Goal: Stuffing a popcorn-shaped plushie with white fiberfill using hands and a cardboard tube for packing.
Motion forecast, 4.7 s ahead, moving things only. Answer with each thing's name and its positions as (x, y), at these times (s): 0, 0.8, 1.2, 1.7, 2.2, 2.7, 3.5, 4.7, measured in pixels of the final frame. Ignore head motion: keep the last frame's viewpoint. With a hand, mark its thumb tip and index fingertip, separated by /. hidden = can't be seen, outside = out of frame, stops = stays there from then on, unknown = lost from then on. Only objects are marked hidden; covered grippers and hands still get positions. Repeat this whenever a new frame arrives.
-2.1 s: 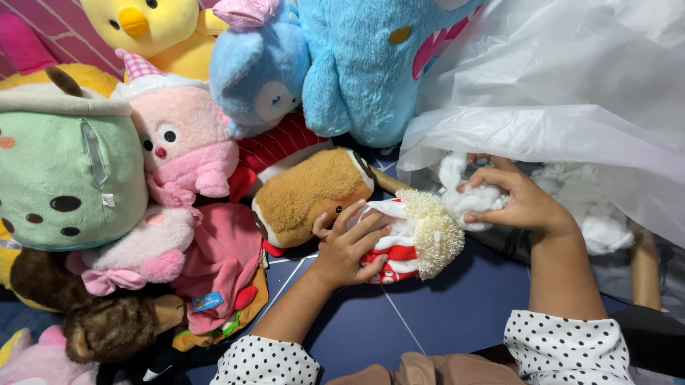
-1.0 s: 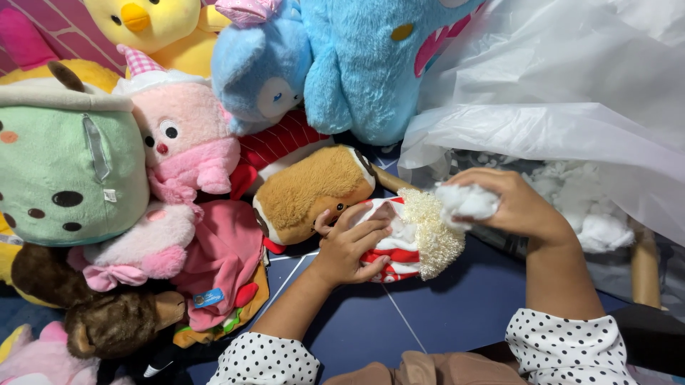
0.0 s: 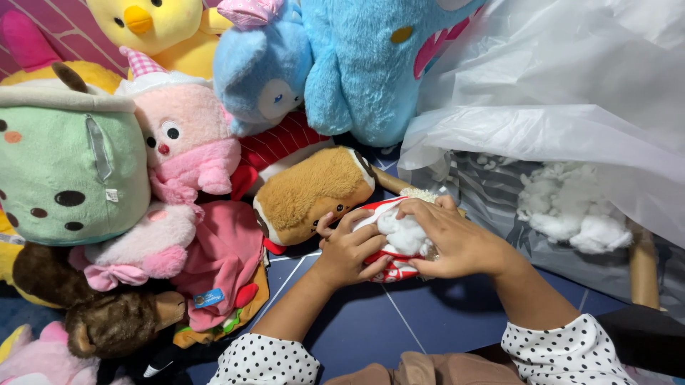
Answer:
red and white popcorn plushie: (400, 257) (396, 243) (400, 241) (394, 240) (404, 236) (403, 241) (393, 242) (409, 238)
white fiberfill clump: (405, 232) (390, 226) (397, 228) hidden hidden hidden hidden hidden
left hand: (392, 256)/(384, 244) (391, 257)/(382, 247) (387, 251)/(379, 238) (382, 243)/(378, 234) (383, 246)/(377, 234) (387, 254)/(381, 241) (389, 258)/(387, 236) (376, 241)/(373, 233)
right hand: (414, 264)/(400, 220) (392, 281)/(410, 242) (403, 267)/(398, 220) (398, 267)/(406, 235) (441, 235)/(434, 221) (415, 223)/(405, 218) (389, 274)/(396, 240) (542, 195)/(531, 200)

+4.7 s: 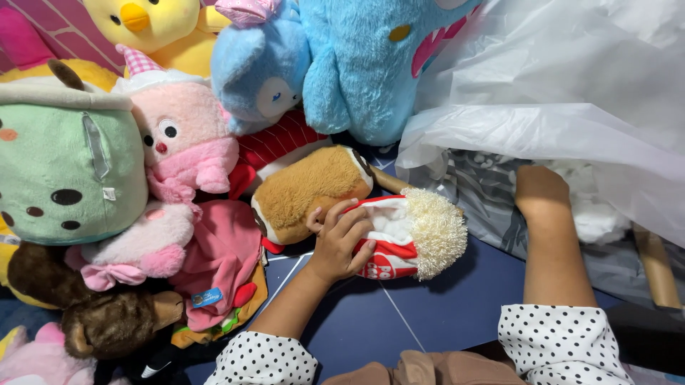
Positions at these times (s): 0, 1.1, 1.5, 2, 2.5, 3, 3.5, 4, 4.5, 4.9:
red and white popcorn plushie: (405, 236) (405, 238) (403, 239) (400, 251) (396, 256) (388, 260) (403, 253) (388, 256) (387, 236) (389, 244)
large white fiberfill clump: hidden (475, 178) (457, 181) (434, 197) (411, 205) (411, 207) (408, 212) (379, 227) (390, 232) (381, 225)
left hand: (373, 239)/(369, 232) (375, 239)/(373, 238) (371, 234)/(374, 236) (368, 235)/(379, 241) (374, 243)/(373, 245) (375, 242)/(379, 248) (374, 243)/(380, 248) (371, 245)/(371, 247) (378, 248)/(382, 248) (374, 242)/(372, 240)
right hand: (536, 193)/(525, 199) (486, 187)/(474, 172) (450, 187)/(451, 152) (454, 191)/(445, 156) (392, 229)/(386, 220) (385, 271)/(388, 245) (426, 213)/(417, 187) (379, 285)/(375, 233) (388, 273)/(380, 256) (396, 270)/(381, 247)

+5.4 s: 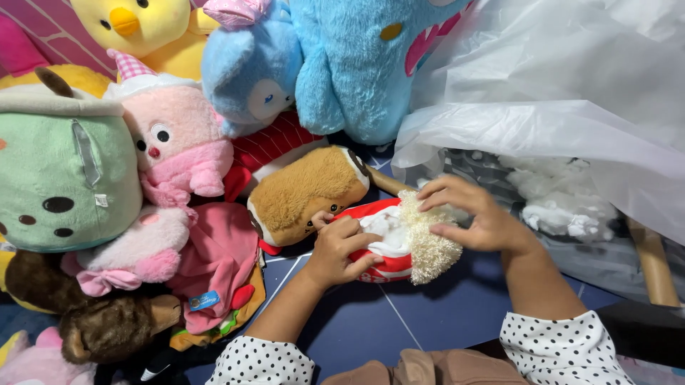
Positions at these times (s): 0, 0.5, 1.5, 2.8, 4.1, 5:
small white fiberfill tuft: (426, 185) (426, 185) (387, 228) hidden hidden hidden
brown cardboard tube: (389, 183) (389, 183) (389, 183) (389, 183) (464, 179) (433, 182)
left hand: (384, 257)/(381, 242) (385, 256)/(375, 250) (380, 247)/(379, 244) (389, 278)/(384, 244) (397, 264)/(392, 239) (383, 250)/(386, 241)
right hand: (430, 231)/(420, 212) (459, 174)/(449, 164) (396, 239)/(387, 237) (431, 184)/(423, 178) (463, 179)/(486, 154) (398, 210)/(403, 198)

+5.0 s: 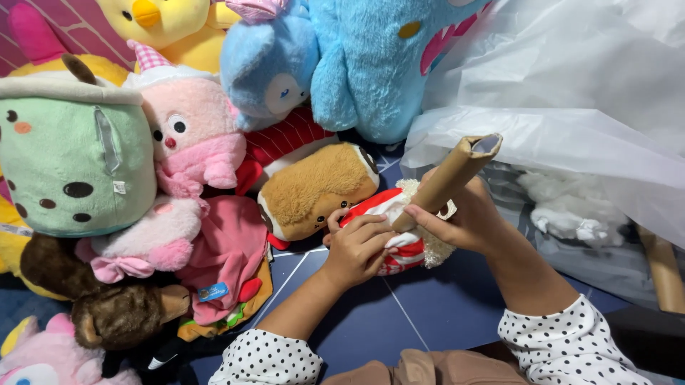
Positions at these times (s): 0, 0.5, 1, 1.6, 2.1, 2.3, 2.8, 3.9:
red and white popcorn plushie: (398, 235) (390, 233) (389, 232) (395, 234) (389, 240) (388, 238) (384, 242) (389, 231)
brown cardboard tube: (446, 181) (413, 183) (411, 202) (430, 198) (448, 226) (440, 228) (437, 240) (449, 271)
left hand: (394, 247)/(397, 239) (380, 226)/(378, 223) (372, 222)/(374, 220) (383, 232)/(383, 230) (378, 238)/(365, 208) (389, 248)/(362, 201) (376, 246)/(375, 216) (376, 235)/(378, 226)
right hand: (411, 207)/(416, 195) (405, 209)/(418, 209) (408, 221)/(417, 209) (411, 226)/(413, 217) (406, 236)/(403, 224) (400, 238)/(396, 224) (404, 249)/(389, 234) (416, 256)/(414, 244)

